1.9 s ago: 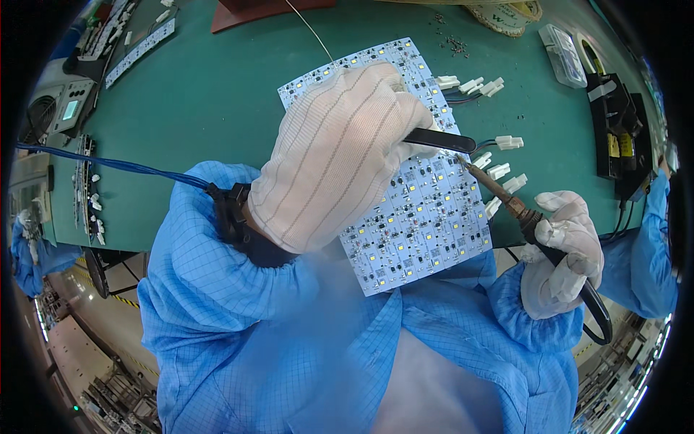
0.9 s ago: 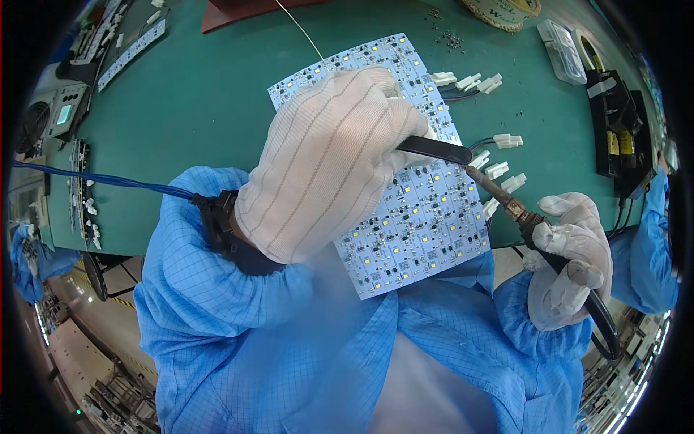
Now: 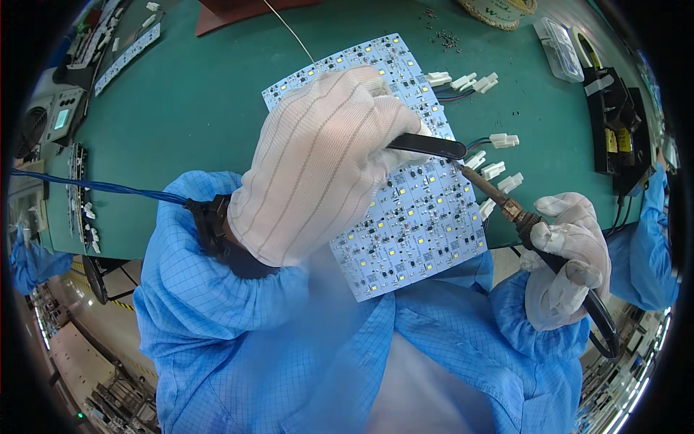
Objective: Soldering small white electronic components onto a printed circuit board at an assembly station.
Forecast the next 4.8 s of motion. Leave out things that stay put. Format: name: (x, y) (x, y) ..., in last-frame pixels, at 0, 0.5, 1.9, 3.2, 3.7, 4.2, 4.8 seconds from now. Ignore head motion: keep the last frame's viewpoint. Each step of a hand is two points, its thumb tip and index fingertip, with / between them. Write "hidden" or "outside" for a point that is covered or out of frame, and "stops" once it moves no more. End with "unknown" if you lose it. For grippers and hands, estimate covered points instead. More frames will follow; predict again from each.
soldering iron: (529, 226) (527, 224) (528, 225) (530, 223) (530, 224) (530, 223) (549, 219)
right hand: (587, 299)/(530, 232) (591, 301)/(530, 233) (589, 300)/(530, 229) (595, 291)/(535, 225) (592, 293)/(536, 232) (591, 287)/(534, 229) (605, 293)/(550, 227)

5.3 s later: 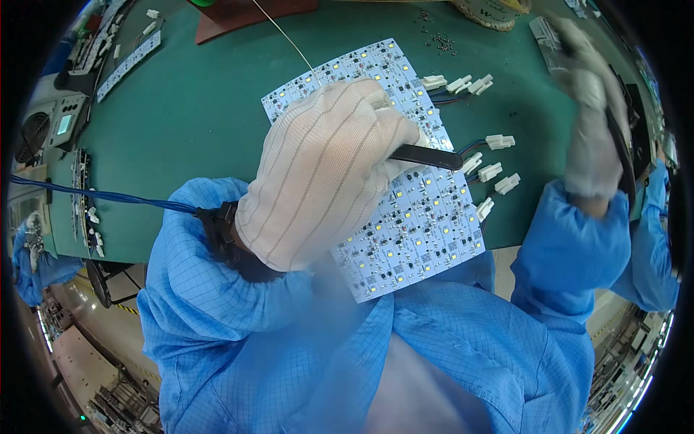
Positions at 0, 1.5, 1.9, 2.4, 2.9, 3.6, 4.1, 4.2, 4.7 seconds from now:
soldering iron: (591, 71) (574, 177) (549, 162) (560, 147) (557, 44) (584, 186) (583, 177) (583, 180) (590, 173)
black tweezers: (408, 153) (395, 156) (403, 162) (396, 164) (364, 115) (198, 182) (124, 239) (144, 237) (147, 258)
thin solder wire: (293, 43) (278, 44) (284, 42) (272, 45) (267, 37) (188, 93) (198, 123) stops
left hand: (392, 161)/(407, 141) (390, 161)/(397, 144) (394, 163)/(405, 148) (390, 164)/(402, 149) (383, 133)/(375, 109) (249, 167)/(231, 157) (113, 219)/(114, 167) (146, 226)/(150, 189) (186, 250)/(176, 234)
right hand: (576, 77)/(563, 57) (639, 190)/(593, 175) (614, 136)/(572, 148) (616, 128)/(581, 116) (577, 76)/(571, 54) (626, 205)/(609, 176) (620, 202)/(605, 172) (626, 204)/(603, 174) (631, 203)/(614, 171)

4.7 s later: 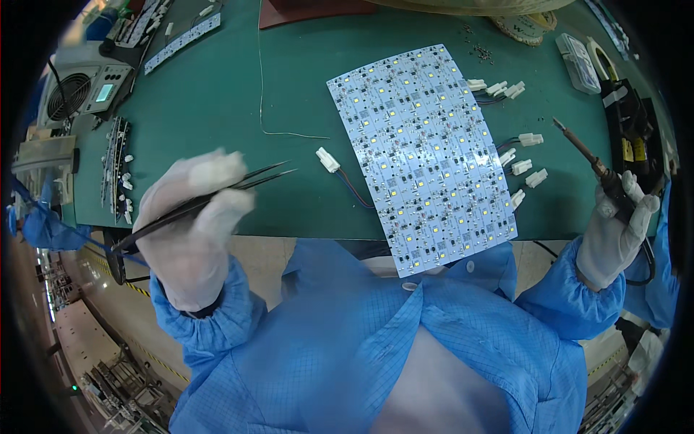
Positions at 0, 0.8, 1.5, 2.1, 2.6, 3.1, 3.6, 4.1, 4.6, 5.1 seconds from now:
soldering iron: (609, 182) (617, 193) (614, 194) (617, 196) (612, 198) (619, 182) (616, 179) (618, 172) (612, 166) (609, 159)
black tweezers: (200, 203) (501, 65) (498, 69) (497, 68) (469, 76) (265, 201) (292, 220) (317, 207) (146, 225) (218, 185)
left hand: (241, 202)/(237, 184) (515, 99)/(518, 92) (515, 102)/(518, 92) (512, 102)/(516, 90) (490, 110)/(516, 82) (309, 202)/(299, 169) (334, 226)/(329, 194) (349, 225)/(332, 201) (183, 235)/(224, 216) (257, 163)/(248, 134)
right hand: (645, 211)/(630, 180) (644, 219)/(630, 187) (643, 226)/(628, 193) (641, 226)/(634, 196) (639, 229)/(634, 199) (645, 218)/(635, 187) (645, 212)/(626, 178) (641, 195)/(628, 161) (642, 191)/(622, 156) (642, 184)/(617, 152)

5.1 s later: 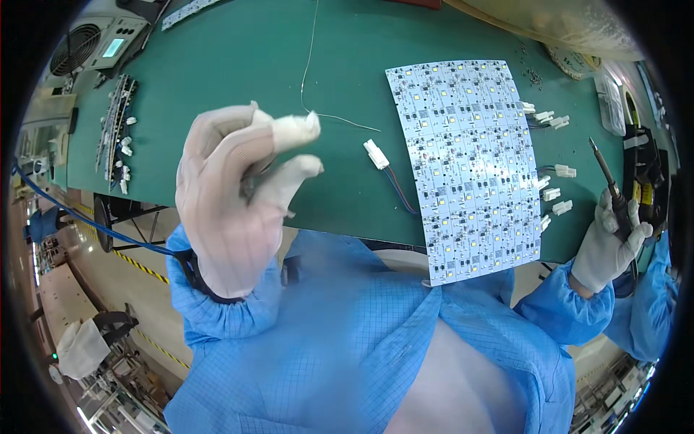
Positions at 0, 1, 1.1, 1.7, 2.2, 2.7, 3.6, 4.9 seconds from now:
soldering iron: (618, 203) (626, 126) (627, 128) (628, 199) (627, 196) (629, 201) (630, 198) (628, 205)
black tweezers: (252, 179) (241, 141) (171, 175) (250, 242) (343, 191) (369, 171) (391, 143) (331, 195)
left hand: (301, 159)/(296, 123) (281, 134)/(276, 110) (232, 154)/(249, 113) (304, 220)/(301, 201) (404, 210)/(404, 200) (421, 211)/(426, 197) (420, 210)/(432, 190) (375, 206)/(384, 182)
right hand: (642, 232)/(627, 199) (640, 159)/(635, 139) (632, 152)/(630, 129) (624, 218)/(629, 197) (637, 232)/(629, 197) (639, 234)/(629, 200) (637, 237)/(632, 200) (633, 244)/(634, 205)

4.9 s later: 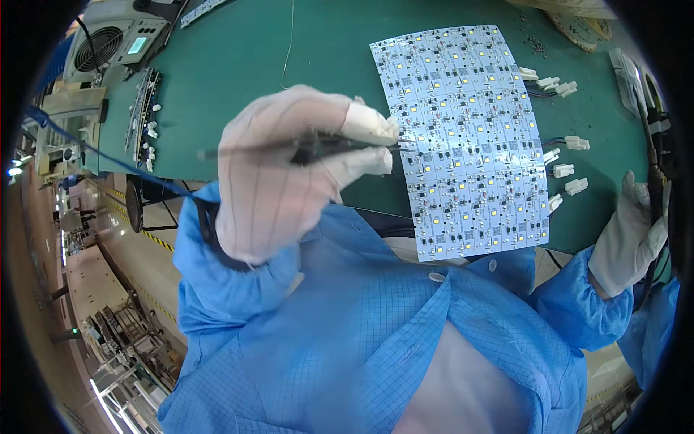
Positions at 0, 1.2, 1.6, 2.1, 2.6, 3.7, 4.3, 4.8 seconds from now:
black tweezers: (317, 146) (333, 129) (337, 129) (330, 197) (342, 191) (334, 195) (329, 168) (331, 166)
left hand: (364, 160)/(368, 133) (385, 174)/(386, 132) (389, 164)/(394, 133) (395, 191)/(379, 158) (406, 192)/(393, 162) (391, 188)/(382, 161) (378, 177)/(374, 149) (383, 177)/(373, 147)

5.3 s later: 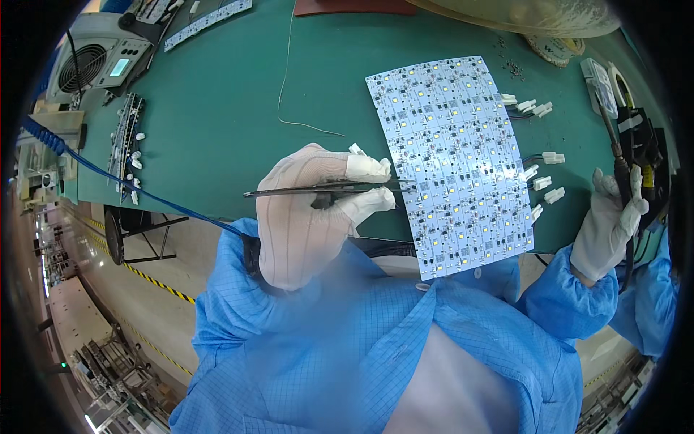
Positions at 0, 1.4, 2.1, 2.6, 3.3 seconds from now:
black tweezers: (331, 189) (320, 201) (349, 246) (348, 245) (344, 235)
left hand: (384, 202)/(375, 172) (379, 209)/(370, 178) (389, 227)/(388, 206) (386, 225)/(383, 206) (383, 218)/(376, 199)

